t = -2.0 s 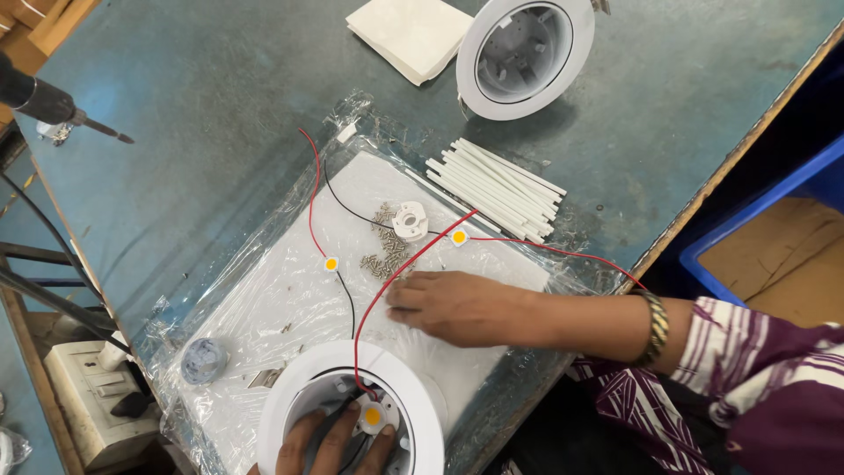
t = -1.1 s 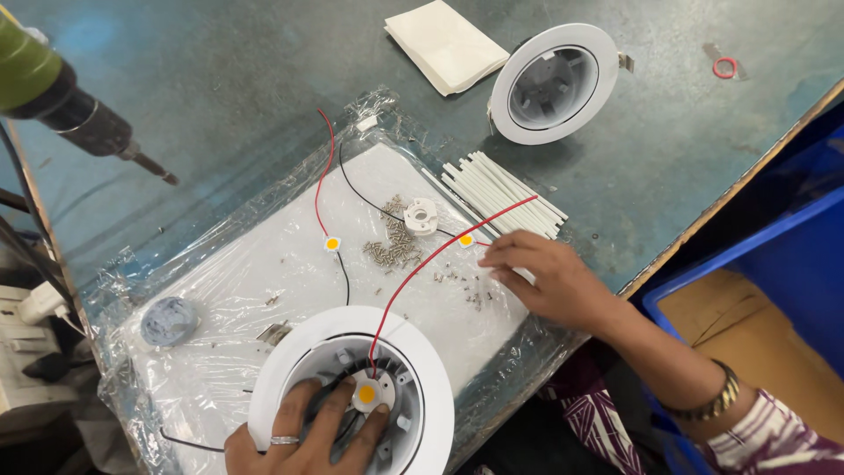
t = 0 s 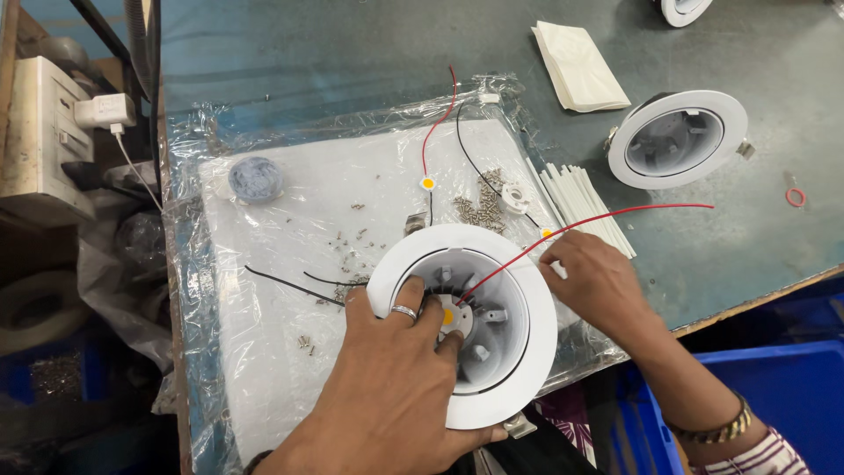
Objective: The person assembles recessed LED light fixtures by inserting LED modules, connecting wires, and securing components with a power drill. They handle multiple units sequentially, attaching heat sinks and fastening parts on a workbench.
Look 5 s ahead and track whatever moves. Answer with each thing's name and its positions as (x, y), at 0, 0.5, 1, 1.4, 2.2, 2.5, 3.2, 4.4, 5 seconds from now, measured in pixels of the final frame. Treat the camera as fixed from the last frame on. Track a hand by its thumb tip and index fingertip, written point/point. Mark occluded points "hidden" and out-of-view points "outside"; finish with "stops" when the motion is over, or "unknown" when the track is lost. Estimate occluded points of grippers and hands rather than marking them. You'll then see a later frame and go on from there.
white recessed light fixture with LED module and wires: (462, 325) (452, 334) (452, 344) (454, 348) (472, 335) (483, 334) (493, 336) (498, 323) (498, 323)
green electric screwdriver: outside outside outside outside outside (633, 27) (718, 203) (685, 195) (636, 193)
left hand: (502, 436)/(442, 340) (499, 443)/(451, 340) (499, 452)/(436, 360) (494, 460)/(428, 377) (499, 471)/(424, 398) (518, 472)/(445, 384) outside/(448, 401) (209, 301)/(205, 287) (281, 304)/(298, 287)
right hand: (543, 267)/(551, 263) (538, 359)/(539, 345) (461, 331)/(477, 337) (466, 329)/(469, 326) unknown

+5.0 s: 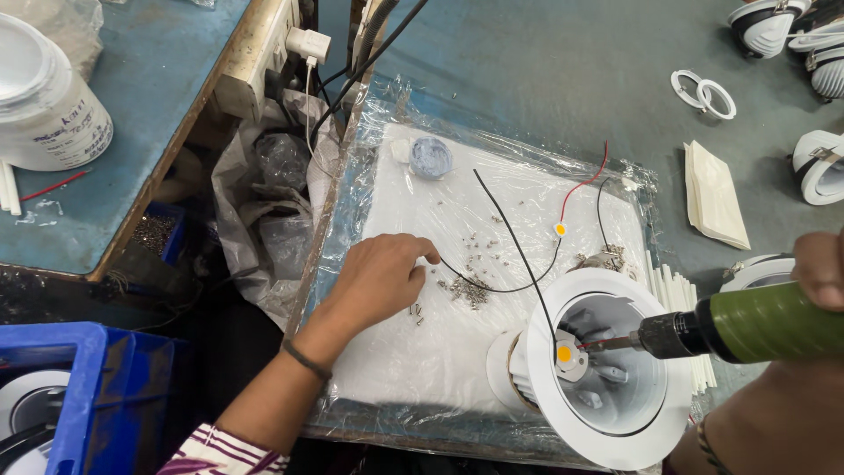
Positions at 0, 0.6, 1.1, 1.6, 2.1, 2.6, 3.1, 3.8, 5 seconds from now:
white recessed light fixture with LED module and wires: (603, 368) (603, 368) (603, 368) (603, 368) (603, 368) (603, 368) (603, 368) (603, 368) (583, 394)
green electric screwdriver: (758, 326) (755, 332) (749, 327) (766, 341) (768, 340) (826, 328) outside outside (776, 262)
left hand: (415, 268)/(431, 261) (441, 297)/(449, 284) (454, 283)/(443, 282) (444, 301)/(451, 286) (445, 301)/(455, 288) (452, 301)/(447, 299) (607, 445)/(602, 431) (627, 437)/(612, 418) (594, 338)/(619, 259)
right hand: outside/(839, 279) outside/(840, 284) outside/(842, 280) outside outside outside outside outside outside/(781, 248)

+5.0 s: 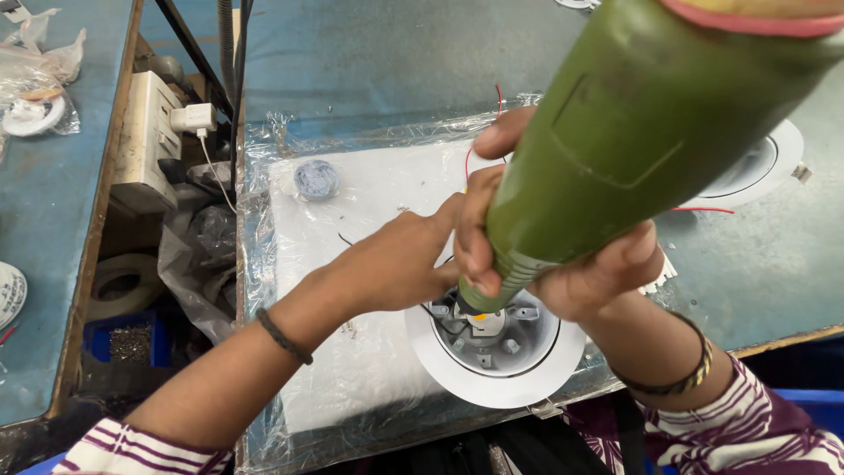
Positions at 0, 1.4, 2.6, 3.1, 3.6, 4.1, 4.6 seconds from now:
white recessed light fixture with LED module and wires: (496, 330) (503, 345) (465, 307) (443, 335) (434, 337) (427, 337) (441, 338)
green electric screwdriver: (626, 132) (723, 73) outside stops
thin white sleeve tube: hidden hidden (612, 192) (622, 361) (587, 390) (606, 382) (594, 368)
left hand: (467, 278)/(472, 195) (454, 361)/(443, 262) (425, 334)/(430, 300) (459, 421)/(456, 399) (450, 425)/(445, 405) (441, 422)/(434, 404) (453, 422)/(447, 402)
right hand: (667, 225)/(490, 141) outside (605, 191)/(609, 192) (597, 351)/(583, 331) (542, 377)/(544, 366) (550, 382)/(546, 365) (537, 376)/(541, 362)

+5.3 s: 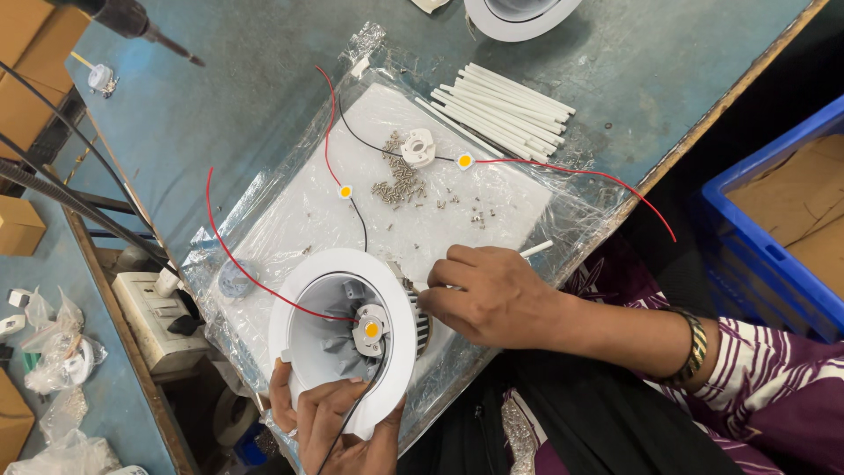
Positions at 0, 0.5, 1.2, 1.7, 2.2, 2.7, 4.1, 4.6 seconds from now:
white recessed light fixture with LED module and wires: (344, 340) (345, 339) (346, 330) (347, 329) (348, 332) (348, 326) (357, 303) (356, 311)
thin white sleeve tube: (491, 269) (492, 268) (484, 272) (488, 265) (483, 262) (481, 261) (459, 271) (456, 274)
left hand: (405, 392)/(373, 388) (404, 389)/(374, 387) (408, 382)/(379, 381) (404, 385)/(376, 381) (405, 385)/(376, 382) (404, 377)/(374, 375) (358, 342)/(343, 345) (348, 359)/(338, 355)
right hand: (433, 310)/(431, 305) (430, 313)/(435, 301) (430, 307)/(432, 298) (431, 307)/(433, 298) (429, 305)/(436, 294) (434, 301)/(434, 296) (457, 273)/(445, 273) (454, 277)/(451, 276)

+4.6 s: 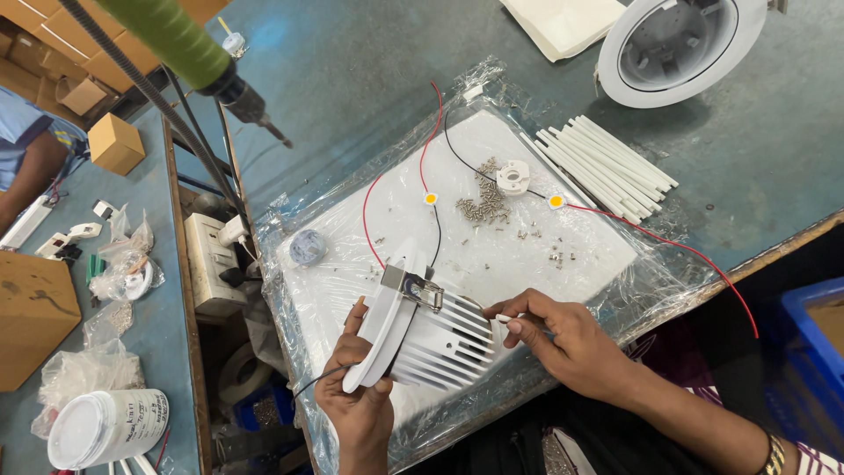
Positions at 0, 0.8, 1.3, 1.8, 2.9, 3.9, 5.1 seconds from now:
white recessed light fixture with LED module and wires: (411, 327) (410, 325) (416, 322) (410, 318) (405, 311) (395, 309) (391, 308)
thin white sleeve tube: (510, 321) (514, 314) (517, 310) (513, 333) (555, 312) (530, 303) (515, 312)
left hand: (394, 371)/(382, 363) (377, 369)/(377, 353) (399, 369)/(387, 358) (418, 369)/(396, 360) (424, 363)/(399, 365) (419, 363)/(397, 356) (415, 364)/(391, 351)
right hand: (509, 324)/(504, 322) (513, 316)/(505, 317) (521, 313)/(507, 306) (494, 339)/(489, 327) (487, 338)/(487, 327) (478, 329)/(483, 318) (485, 324)/(487, 314)

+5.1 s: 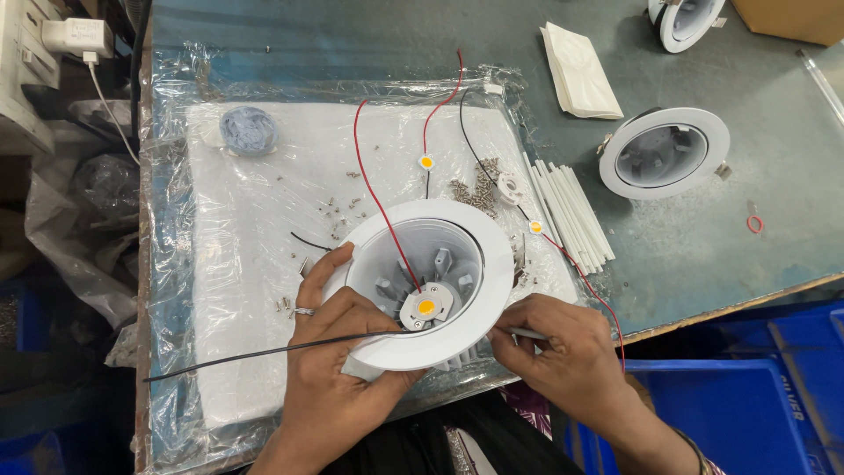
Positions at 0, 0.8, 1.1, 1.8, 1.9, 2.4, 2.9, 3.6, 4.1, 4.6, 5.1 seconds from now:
white recessed light fixture with LED module and wires: (422, 286) (421, 289) (422, 288) (423, 284) (423, 283) (422, 280) (424, 284) (427, 299) (459, 306) (480, 308) (479, 304)
thin white sleeve tube: (534, 336) (526, 331) (527, 328) (526, 331) (526, 330) (530, 329) (559, 345) (543, 345) hidden hidden hidden
left hand: (426, 357)/(411, 334) (427, 361)/(408, 336) (426, 358)/(408, 336) (426, 356)/(405, 334) (425, 355)/(405, 333) (426, 351)/(406, 328) (429, 355)/(411, 335) (428, 363)/(419, 358) (444, 359)/(434, 356) (450, 347)/(435, 360) (451, 348)/(434, 363)
right hand: (493, 336)/(503, 327) (494, 333)/(500, 329) (495, 333)/(501, 329) (492, 327)/(498, 320) (491, 329)/(497, 320) (492, 328)/(498, 317) (512, 337)/(508, 310) (508, 339)/(513, 322) (510, 342)/(521, 319) (523, 328)/(518, 308) (514, 335)/(520, 306)

